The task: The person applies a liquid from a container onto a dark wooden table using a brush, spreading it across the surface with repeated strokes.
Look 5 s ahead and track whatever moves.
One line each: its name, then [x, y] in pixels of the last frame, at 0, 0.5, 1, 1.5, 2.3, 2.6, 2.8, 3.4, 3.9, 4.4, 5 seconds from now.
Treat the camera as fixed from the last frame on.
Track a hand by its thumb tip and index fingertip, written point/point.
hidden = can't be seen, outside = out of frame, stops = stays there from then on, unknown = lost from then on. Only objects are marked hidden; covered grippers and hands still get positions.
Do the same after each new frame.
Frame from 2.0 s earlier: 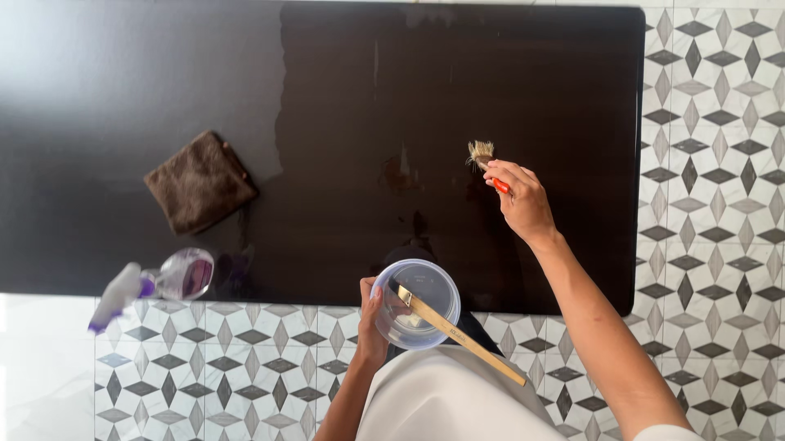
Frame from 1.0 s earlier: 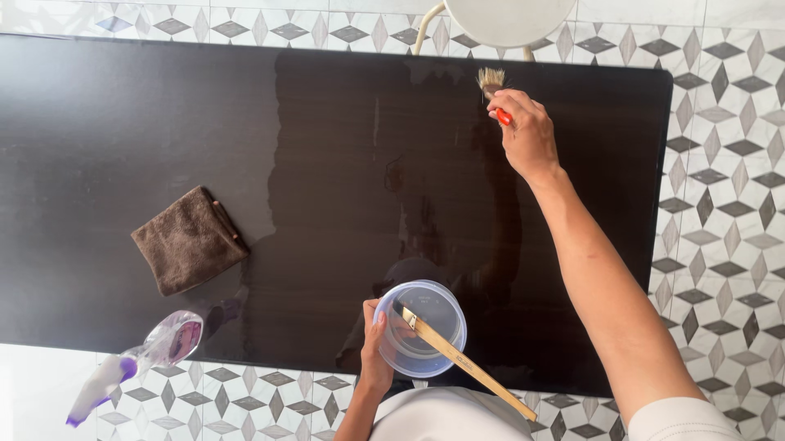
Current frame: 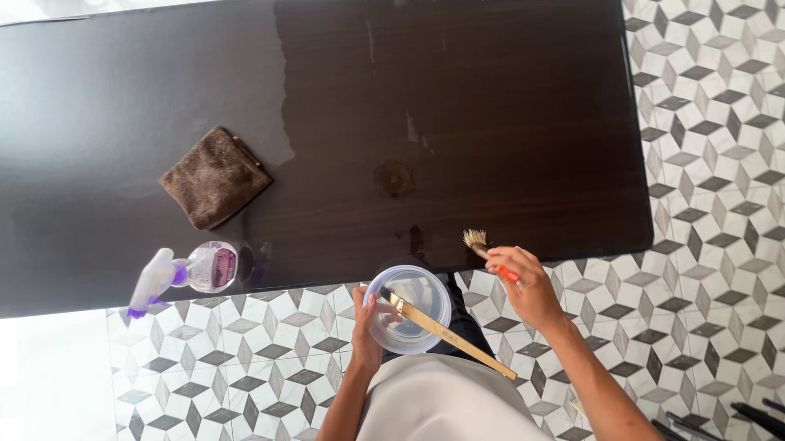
orange-handled paintbrush: [489, 256] [545, 231] [468, 249] [476, 206] [437, 45] outside outside [418, 109] [424, 271] [423, 278] [466, 219]
clear round plastic container: [407, 309] [407, 320] [407, 321] [415, 311] [401, 240] [394, 217] [394, 217] [373, 257] [362, 323] [357, 336] [384, 308]
long wooden-handled brush: [448, 334] [445, 346] [448, 346] [457, 336] [444, 261] [439, 237] [439, 236] [417, 276] [401, 345] [395, 363] [422, 334]
left hand: [370, 297]/[378, 295] [370, 308]/[378, 304] [369, 310]/[378, 305] [374, 300]/[384, 295] [360, 226]/[373, 228] [354, 206]/[368, 210] [351, 206]/[365, 207] [330, 248]/[346, 247] [321, 309]/[335, 307] [317, 324]/[331, 321] [346, 293]/[357, 291]
right hand: [497, 269]/[491, 266] [537, 236]/[539, 232] [471, 253]/[468, 249] [477, 209]/[477, 203] [440, 41]/[436, 37] outside outside [434, 123]/[421, 121] [428, 285]/[423, 279] [430, 280]/[427, 275] [471, 227]/[465, 216]

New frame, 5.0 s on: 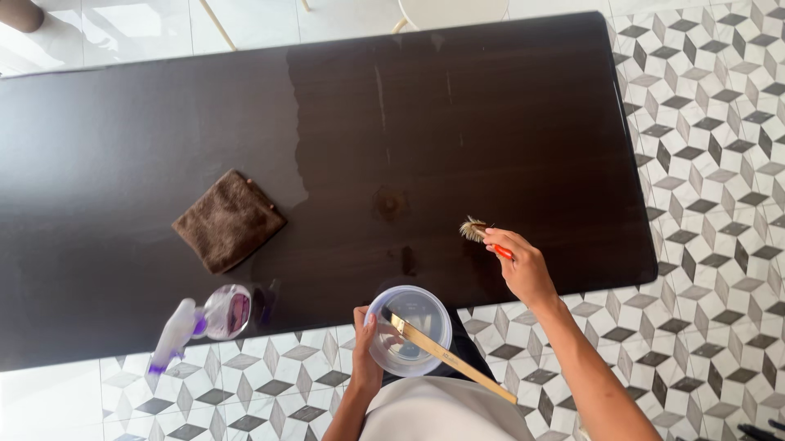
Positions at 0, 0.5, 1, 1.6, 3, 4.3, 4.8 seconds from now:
orange-handled paintbrush: [487, 240] [479, 143] [454, 49] [440, 146] [432, 186] [403, 126] [402, 252]
clear round plastic container: [408, 331] [445, 277] [445, 265] [410, 300] [404, 291] [377, 281] [369, 346]
long wooden-handled brush: [449, 356] [490, 300] [493, 281] [458, 319] [448, 313] [419, 304] [410, 369]
left hand: [371, 316]/[380, 315] [409, 265]/[415, 265] [404, 255]/[412, 257] [371, 289]/[380, 288] [366, 280]/[376, 279] [338, 268]/[351, 269] [330, 335]/[342, 331]
right hand: [492, 248]/[487, 237] [490, 147]/[482, 142] [464, 57]/[454, 51] [460, 164]/[437, 155] [444, 201]/[429, 193] [414, 141]/[402, 136] [420, 269]/[401, 260]

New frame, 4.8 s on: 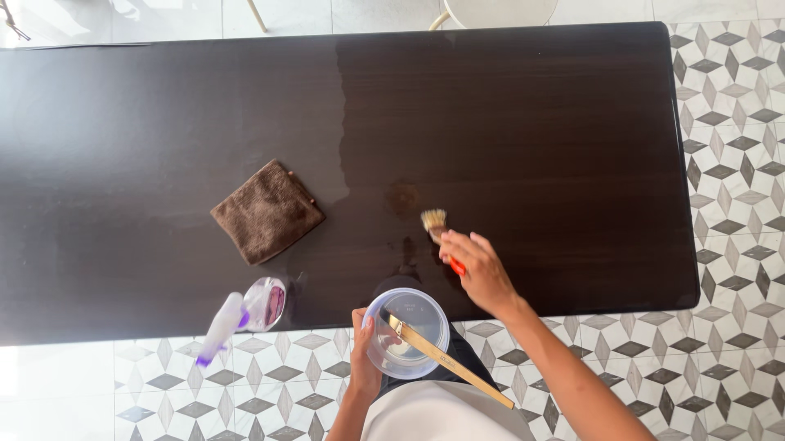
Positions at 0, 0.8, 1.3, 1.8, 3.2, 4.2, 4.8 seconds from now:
orange-handled paintbrush: [444, 243] [480, 309] [565, 282] [562, 272] [634, 288] [511, 293] [393, 290]
clear round plastic container: [406, 333] [411, 377] [435, 359] [485, 339] [475, 352] [370, 364] [363, 364]
long wooden-handled brush: [446, 359] [451, 402] [475, 384] [525, 362] [517, 373] [410, 388] [406, 382]
left hand: [369, 318]/[378, 316] [374, 365]/[384, 359] [401, 346]/[407, 345] [451, 328]/[453, 325] [441, 340]/[443, 337] [333, 351]/[342, 349] [323, 362]/[333, 355]
right hand: [461, 261]/[443, 251] [485, 315]/[481, 309] [562, 288]/[561, 282] [568, 275]/[561, 273] [632, 292]/[632, 287] [513, 300]/[511, 294] [392, 298]/[391, 294]

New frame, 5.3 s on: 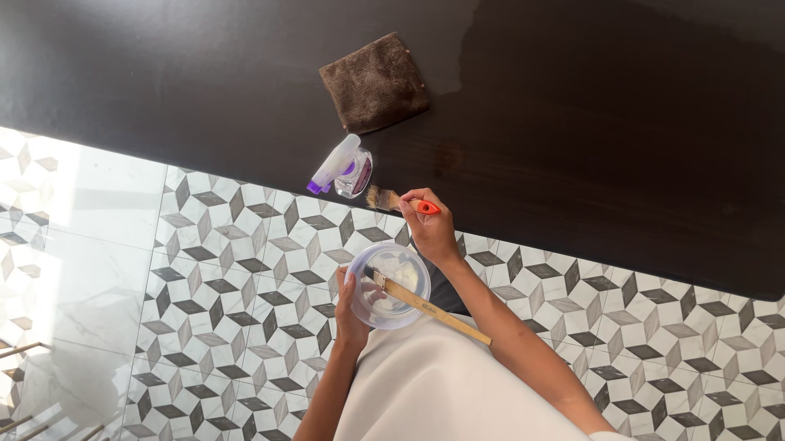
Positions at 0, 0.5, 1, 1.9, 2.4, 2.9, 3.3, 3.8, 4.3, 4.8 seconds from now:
orange-handled paintbrush: [402, 203] [523, 234] [588, 230] [515, 205] [669, 237] [476, 185] [471, 177] [634, 219] [437, 153] [620, 129]
clear round plastic container: [388, 284] [394, 274] [414, 262] [404, 277] [429, 261] [417, 264] [422, 268] [425, 248] [411, 237] [462, 215]
long wooden-handled brush: [428, 307] [433, 301] [449, 291] [441, 304] [462, 294] [452, 295] [458, 298] [457, 280] [445, 264] [499, 245]
left hand: [351, 274]/[361, 270] [358, 259]/[369, 258] [380, 243]/[389, 245] [369, 262]/[380, 260] [396, 240]/[406, 240] [383, 247]/[393, 246] [387, 249]/[396, 251] [394, 224]/[402, 228] [376, 219]/[387, 220] [430, 191]/[436, 198]
right hand: [401, 204]/[403, 202] [524, 237]/[528, 237] [582, 230]/[583, 227] [517, 206]/[518, 205] [663, 236]/[666, 234] [470, 188]/[470, 186] [474, 177]/[472, 177] [630, 215]/[631, 211] [437, 154]/[437, 154] [611, 128]/[610, 124]

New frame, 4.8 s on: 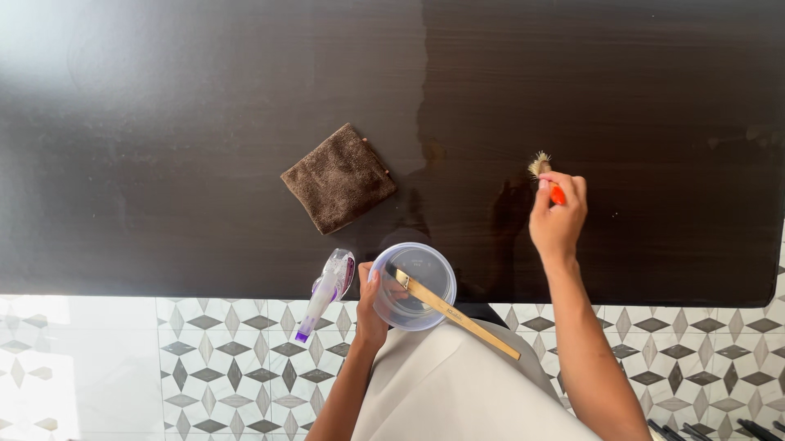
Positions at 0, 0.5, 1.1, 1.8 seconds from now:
orange-handled paintbrush: [548, 180] [439, 168] [426, 157] [460, 135]
clear round plastic container: [412, 287] [415, 275] [411, 273] [410, 258]
long wooden-handled brush: [453, 312] [457, 299] [453, 297] [452, 285]
left hand: [374, 271]/[385, 270] [378, 261]/[387, 261] [372, 258]/[382, 257] [371, 243]/[380, 244]
right hand: [539, 179]/[537, 175] [441, 165]/[438, 164] [427, 153]/[422, 153] [455, 137]/[453, 133]

